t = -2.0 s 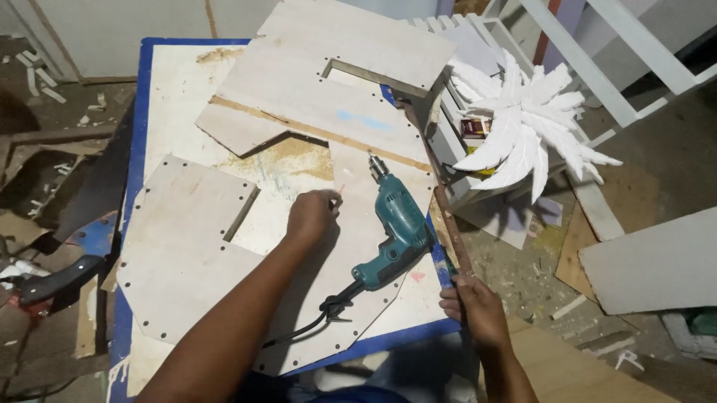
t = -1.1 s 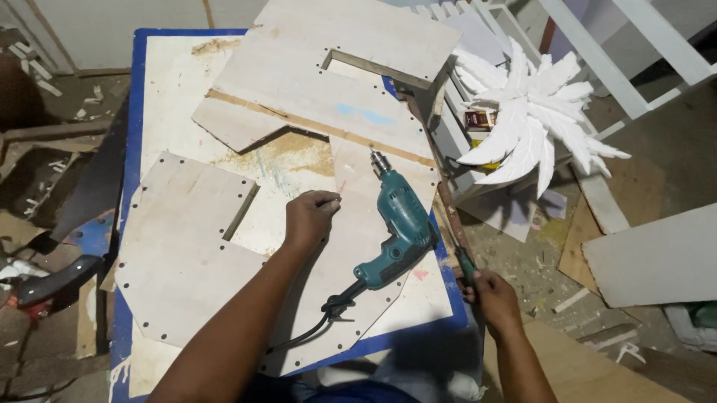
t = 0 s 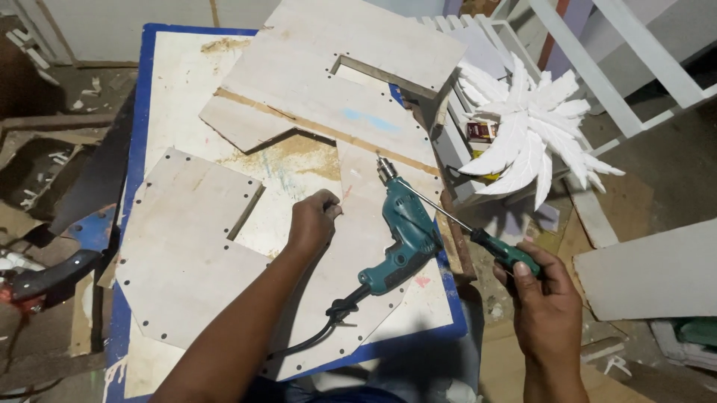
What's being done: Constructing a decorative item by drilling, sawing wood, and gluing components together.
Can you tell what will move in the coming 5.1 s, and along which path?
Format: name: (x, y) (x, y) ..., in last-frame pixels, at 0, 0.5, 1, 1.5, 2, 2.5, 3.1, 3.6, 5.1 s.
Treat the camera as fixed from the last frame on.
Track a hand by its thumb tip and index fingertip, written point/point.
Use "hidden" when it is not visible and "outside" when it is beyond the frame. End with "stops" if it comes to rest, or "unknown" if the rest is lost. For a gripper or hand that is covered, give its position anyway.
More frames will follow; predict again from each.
green-handled screwdriver: (477, 235) (453, 240) (389, 206) (371, 194) (359, 186) (355, 185) stops
right hand: (520, 266)/(523, 249) (489, 267)/(496, 244) (412, 211)/(412, 189) (398, 203)/(375, 172) (375, 182)/(368, 161) (354, 173)/(352, 160) (350, 168)/(351, 154) (359, 190)/(343, 170) (351, 173)/(351, 159)

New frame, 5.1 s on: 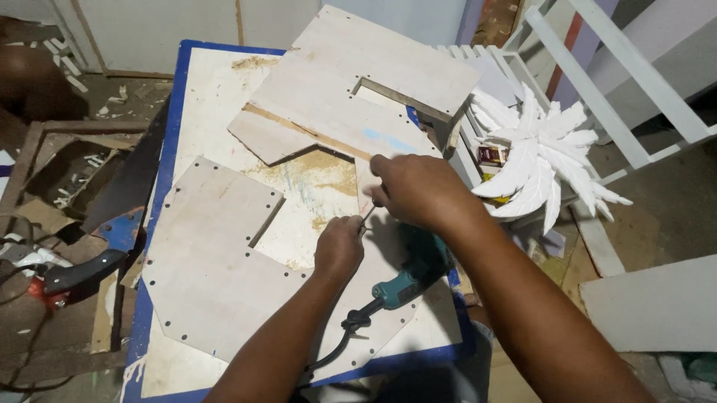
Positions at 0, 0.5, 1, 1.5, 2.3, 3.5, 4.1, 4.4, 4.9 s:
right hand: (377, 190)/(377, 177) (386, 209)/(379, 177) (388, 203)/(379, 190) (386, 199)/(375, 182) (372, 196)/(370, 181) (380, 199)/(371, 178) (375, 192)/(387, 182) (370, 184)/(391, 176) (370, 181)/(394, 179)

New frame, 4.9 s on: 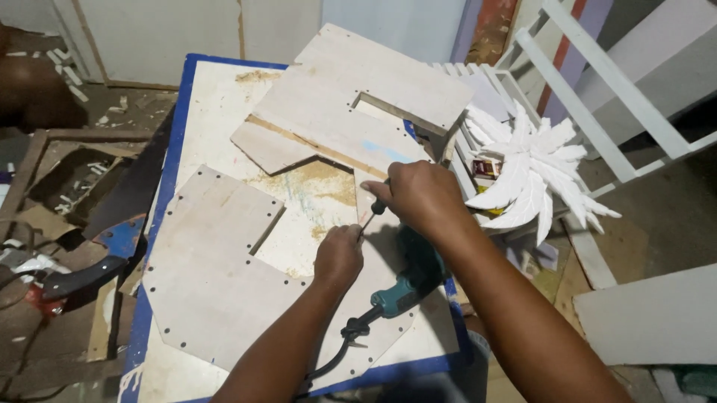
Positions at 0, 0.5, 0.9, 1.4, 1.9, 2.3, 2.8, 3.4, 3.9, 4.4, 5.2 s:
right hand: (372, 188)/(394, 187) (377, 193)/(397, 184) (383, 196)/(394, 183) (375, 204)/(397, 190) (384, 191)/(401, 182) (385, 200)/(396, 184) (380, 189)/(403, 192) (381, 199)/(405, 191) (371, 201)/(392, 191) (372, 202)/(355, 185) (397, 152)/(385, 149)

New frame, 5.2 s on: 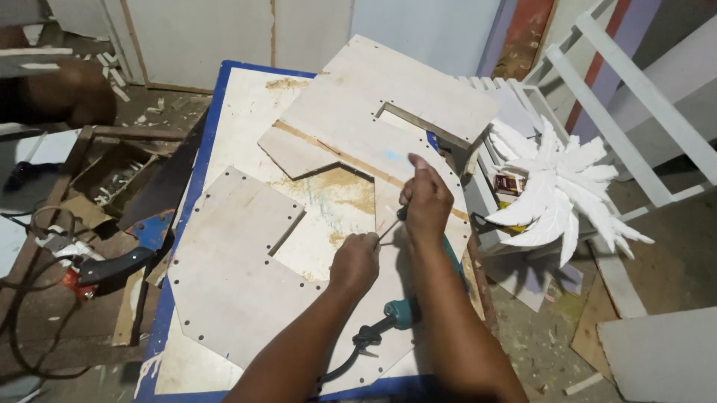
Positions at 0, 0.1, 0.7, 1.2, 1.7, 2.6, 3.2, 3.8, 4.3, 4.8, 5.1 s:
green-handled screwdriver: (402, 214) (395, 217) (392, 224) (388, 223) (391, 217) (385, 218) (392, 217) (391, 220) (387, 225) (389, 225) (393, 223)
right hand: (420, 165)/(408, 161) (390, 177)/(382, 186) (390, 199)/(383, 216) (380, 188)/(367, 203) (389, 189)/(379, 201) (376, 179)/(368, 200) (402, 171)/(384, 191) (398, 181)/(379, 180) (384, 216)/(378, 230) (384, 193)/(375, 212) (394, 196)/(371, 181)

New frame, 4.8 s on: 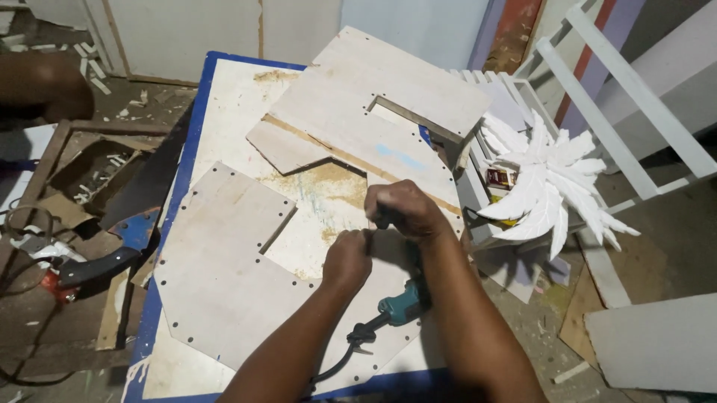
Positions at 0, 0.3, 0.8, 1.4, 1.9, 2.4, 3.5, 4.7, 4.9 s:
right hand: (376, 188)/(367, 208) (386, 191)/(363, 176) (365, 211)/(346, 204) (377, 215)/(351, 204) (373, 180)/(359, 200) (423, 168)/(391, 186) (380, 211)/(359, 205) (371, 197)/(347, 177) (380, 179)/(362, 166)

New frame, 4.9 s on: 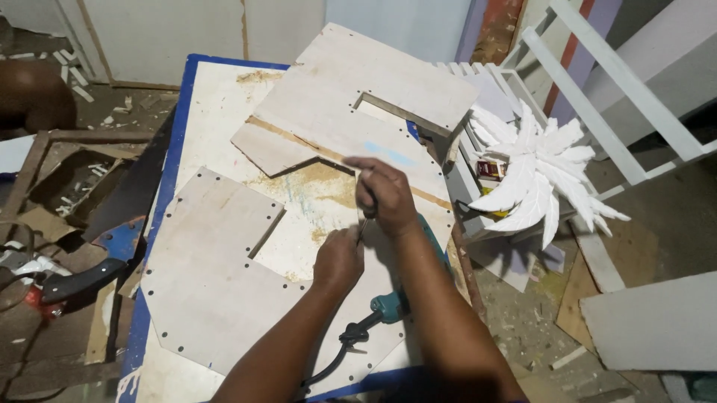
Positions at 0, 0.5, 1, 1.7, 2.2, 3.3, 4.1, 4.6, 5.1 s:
right hand: (367, 175)/(348, 162) (358, 193)/(335, 154) (350, 169)/(339, 162) (369, 163)/(345, 174) (398, 155)/(386, 151) (350, 189)/(331, 191) (358, 181)/(336, 168) (354, 191)/(342, 204) (376, 169)/(371, 150)

